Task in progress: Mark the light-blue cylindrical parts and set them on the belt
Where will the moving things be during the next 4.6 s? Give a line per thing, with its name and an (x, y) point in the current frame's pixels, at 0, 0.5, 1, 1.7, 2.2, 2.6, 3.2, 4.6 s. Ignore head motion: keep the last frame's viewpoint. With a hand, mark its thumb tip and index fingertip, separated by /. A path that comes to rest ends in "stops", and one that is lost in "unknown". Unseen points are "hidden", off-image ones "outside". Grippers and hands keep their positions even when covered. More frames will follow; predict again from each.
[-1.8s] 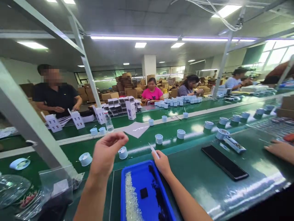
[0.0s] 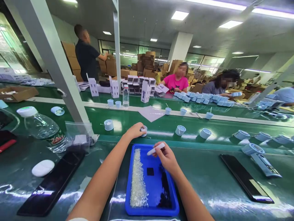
white pen-shaped applicator: (156, 149) (151, 154) (163, 154) (159, 155) (163, 153) (156, 162) (166, 141) (159, 141)
light-blue cylindrical part: (144, 131) (140, 128) (139, 120) (139, 120) (140, 121) (143, 123) (151, 127) (159, 129)
left hand: (145, 132)/(144, 130) (141, 122)/(137, 126) (141, 112)/(136, 117) (141, 112)/(137, 117) (143, 112)/(138, 117) (146, 115)/(143, 119) (156, 121)/(147, 123) (155, 117)/(151, 126)
right hand: (156, 147)/(155, 148) (150, 151)/(151, 153) (161, 148)/(164, 155) (156, 150)/(159, 156) (159, 148)/(162, 155) (152, 156)/(155, 162) (167, 141)/(165, 138) (160, 143)/(156, 147)

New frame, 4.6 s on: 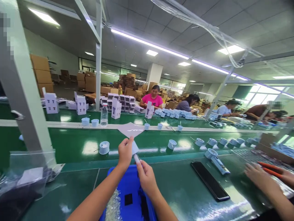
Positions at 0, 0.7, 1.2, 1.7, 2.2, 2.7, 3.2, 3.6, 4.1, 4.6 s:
white pen-shaped applicator: (137, 160) (143, 155) (140, 159) (133, 171) (131, 174) (142, 173) (140, 173) (139, 174) (139, 176) (131, 187)
light-blue cylindrical part: (104, 147) (104, 147) (103, 140) (102, 133) (100, 126) (109, 127) (113, 129) (113, 129) (114, 131) (119, 133)
left hand: (132, 135)/(128, 144) (126, 147)/(124, 141) unknown
right hand: (138, 161)/(134, 166) (142, 158)/(143, 154) (138, 160)/(138, 160) (132, 168)/(130, 172) (129, 171)/(129, 176) (139, 167)/(144, 175) (138, 168)/(142, 176) (136, 169)/(140, 177) (135, 170)/(139, 179) (128, 179)/(132, 187)

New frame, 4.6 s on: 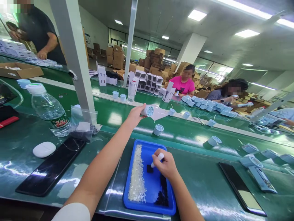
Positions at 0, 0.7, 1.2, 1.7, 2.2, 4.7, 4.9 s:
white pen-shaped applicator: (157, 160) (171, 141) (166, 140) (169, 139) (161, 139) hidden hidden
light-blue cylindrical part: (148, 110) (160, 123) (162, 124) (168, 125) (141, 124) hidden hidden
left hand: (147, 104)/(146, 108) (166, 120)/(159, 120) (168, 119)/(160, 123) (171, 123)/(164, 121) (143, 130)/(144, 120) (112, 115)/(109, 112) unknown
right hand: (156, 154)/(158, 161) (172, 142)/(170, 138) (166, 143)/(162, 140) (168, 143)/(161, 144) (162, 143)/(157, 144) unknown

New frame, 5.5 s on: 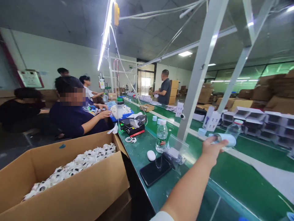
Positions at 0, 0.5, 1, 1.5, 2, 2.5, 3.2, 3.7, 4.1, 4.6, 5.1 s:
light-blue cylindrical part: (227, 140) (252, 152) (261, 158) (269, 161) (262, 157) (260, 155) outside outside outside outside outside
left hand: (223, 138)/(223, 137) (247, 146)/(245, 149) (254, 149)/(252, 152) (261, 152)/(257, 155) (249, 147)/(255, 152) (249, 145)/(256, 149) outside outside outside outside unknown

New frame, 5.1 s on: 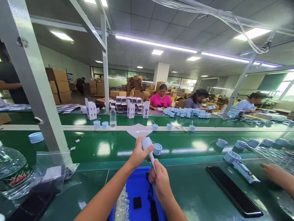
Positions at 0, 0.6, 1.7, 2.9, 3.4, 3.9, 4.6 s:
white pen-shaped applicator: (153, 160) (152, 158) (166, 157) (153, 157) (156, 155) (156, 157) (155, 158)
light-blue cylindrical part: (147, 144) (141, 138) (136, 153) hidden hidden hidden (84, 140)
left hand: (152, 143)/(147, 141) (148, 146)/(139, 132) (134, 160)/(138, 150) (107, 152)/(111, 148) (116, 146)/(117, 146) (121, 141)/(119, 151) (123, 139)/(123, 148)
right hand: (156, 159)/(148, 162) (155, 158)/(148, 159) (169, 154)/(163, 154) (153, 164)/(151, 158) (156, 162)/(155, 157) (158, 162)/(156, 159) (157, 162)/(155, 160)

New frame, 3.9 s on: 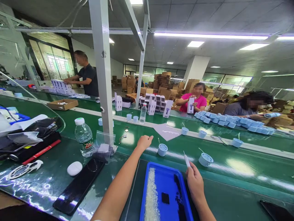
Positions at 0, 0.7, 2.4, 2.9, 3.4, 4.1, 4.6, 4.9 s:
white pen-shaped applicator: (187, 161) (185, 162) hidden hidden (196, 167) (194, 165) stops

